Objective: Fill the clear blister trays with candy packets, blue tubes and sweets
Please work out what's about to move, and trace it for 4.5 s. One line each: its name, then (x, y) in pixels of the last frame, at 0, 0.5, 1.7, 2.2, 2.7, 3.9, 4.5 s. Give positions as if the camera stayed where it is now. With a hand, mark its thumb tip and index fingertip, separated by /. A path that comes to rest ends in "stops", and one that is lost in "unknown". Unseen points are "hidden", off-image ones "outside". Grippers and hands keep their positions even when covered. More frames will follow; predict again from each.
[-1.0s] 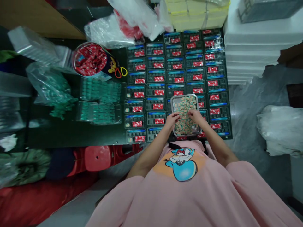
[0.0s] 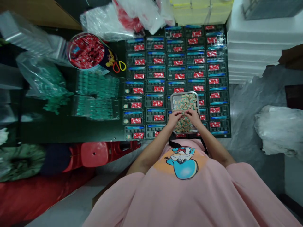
small beige and green wrapped sweet: hidden (179, 112) (179, 113) (136, 89) (129, 78) hidden (128, 76)
left hand: (183, 114)/(182, 113) (180, 114)/(178, 113) (179, 116)/(178, 114) (138, 90)/(137, 89) (132, 79)/(131, 78) unknown
right hand: (185, 114)/(184, 113) (185, 112)/(184, 112) (181, 115)/(180, 115) (183, 114)/(183, 114) (178, 118)/(179, 118) (187, 116)/(188, 116) (186, 114)/(185, 114)

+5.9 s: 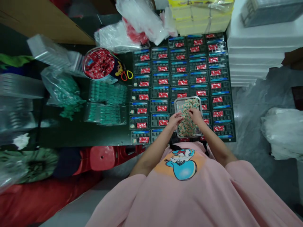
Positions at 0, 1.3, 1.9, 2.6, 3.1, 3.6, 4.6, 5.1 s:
small beige and green wrapped sweet: hidden (182, 117) (180, 116) (179, 118) (179, 118) (173, 115) (133, 80) (135, 80)
left hand: (183, 117)/(181, 114) (182, 118)/(180, 117) (179, 118)/(178, 117) (179, 118)/(178, 117) (179, 118)/(179, 116) (174, 117)/(174, 115) (135, 81)/(132, 80) (137, 83)/(137, 82)
right hand: (187, 112)/(187, 113) (184, 117)/(182, 116) (185, 116)/(183, 115) (182, 117)/(181, 117) (182, 117)/(180, 117) (174, 117)/(173, 115) (174, 117)/(176, 116) (175, 116)/(177, 115)

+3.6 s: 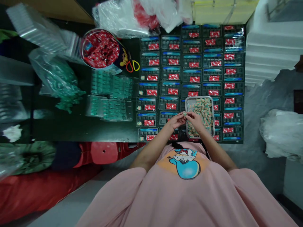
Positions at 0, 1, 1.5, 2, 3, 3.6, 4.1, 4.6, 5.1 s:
small beige and green wrapped sweet: (185, 114) (141, 71) (142, 72) (140, 64) (142, 63) (144, 65) (143, 62) stops
left hand: (184, 116)/(184, 113) (142, 73)/(139, 72) (143, 75)/(143, 73) (141, 65)/(139, 62) (141, 64)/(143, 63) (142, 66)/(144, 67) (158, 72)/(160, 68) (199, 111)/(199, 109) (200, 114)/(198, 112)
right hand: (186, 116)/(184, 114) (185, 116)/(186, 115) (186, 115)/(187, 114) (186, 117)/(187, 115) (189, 118)/(190, 117) (191, 119)/(191, 118) (202, 109)/(202, 107) (201, 111)/(200, 110) (204, 112)/(203, 112)

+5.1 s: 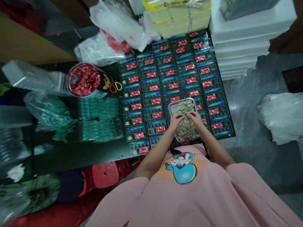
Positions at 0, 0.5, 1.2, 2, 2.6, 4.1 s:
right hand: (188, 115)/(188, 115) (185, 117)/(185, 118) (190, 107)/(188, 105) (186, 109)/(186, 109) (185, 111)/(185, 111) (181, 115)/(181, 117)

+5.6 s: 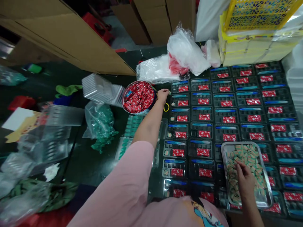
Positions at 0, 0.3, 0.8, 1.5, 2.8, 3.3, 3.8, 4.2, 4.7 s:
small beige and green wrapped sweet: (169, 92) (173, 97) (174, 90) (174, 89) hidden (178, 90) stops
left hand: (171, 93)/(169, 91) (174, 98)/(172, 95) (174, 91)/(173, 88) (174, 91)/(175, 89) unknown
right hand: (237, 166)/(236, 163) (235, 163)/(234, 160) (232, 161)/(232, 159) (230, 159)/(229, 156) (242, 165)/(238, 162) (250, 157)/(247, 153) (249, 161)/(249, 162) (252, 170)/(248, 166) (245, 172)/(243, 170)

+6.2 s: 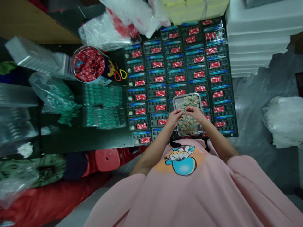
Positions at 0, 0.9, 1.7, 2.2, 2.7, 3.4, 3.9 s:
small beige and green wrapped sweet: (184, 112) (184, 115) (181, 115) (182, 113) (179, 111) (141, 58) (143, 51)
left hand: (184, 113)/(183, 111) (185, 117)/(184, 115) (181, 114)/(179, 112) (181, 113)/(179, 111) (177, 109)/(176, 106) (143, 60)/(139, 58) (145, 54)/(143, 51)
right hand: (185, 113)/(185, 111) (187, 115)/(186, 114) (189, 109)/(188, 110) (185, 112)/(185, 112) (185, 111)/(184, 110) (191, 114)/(188, 113) (191, 117)/(189, 116)

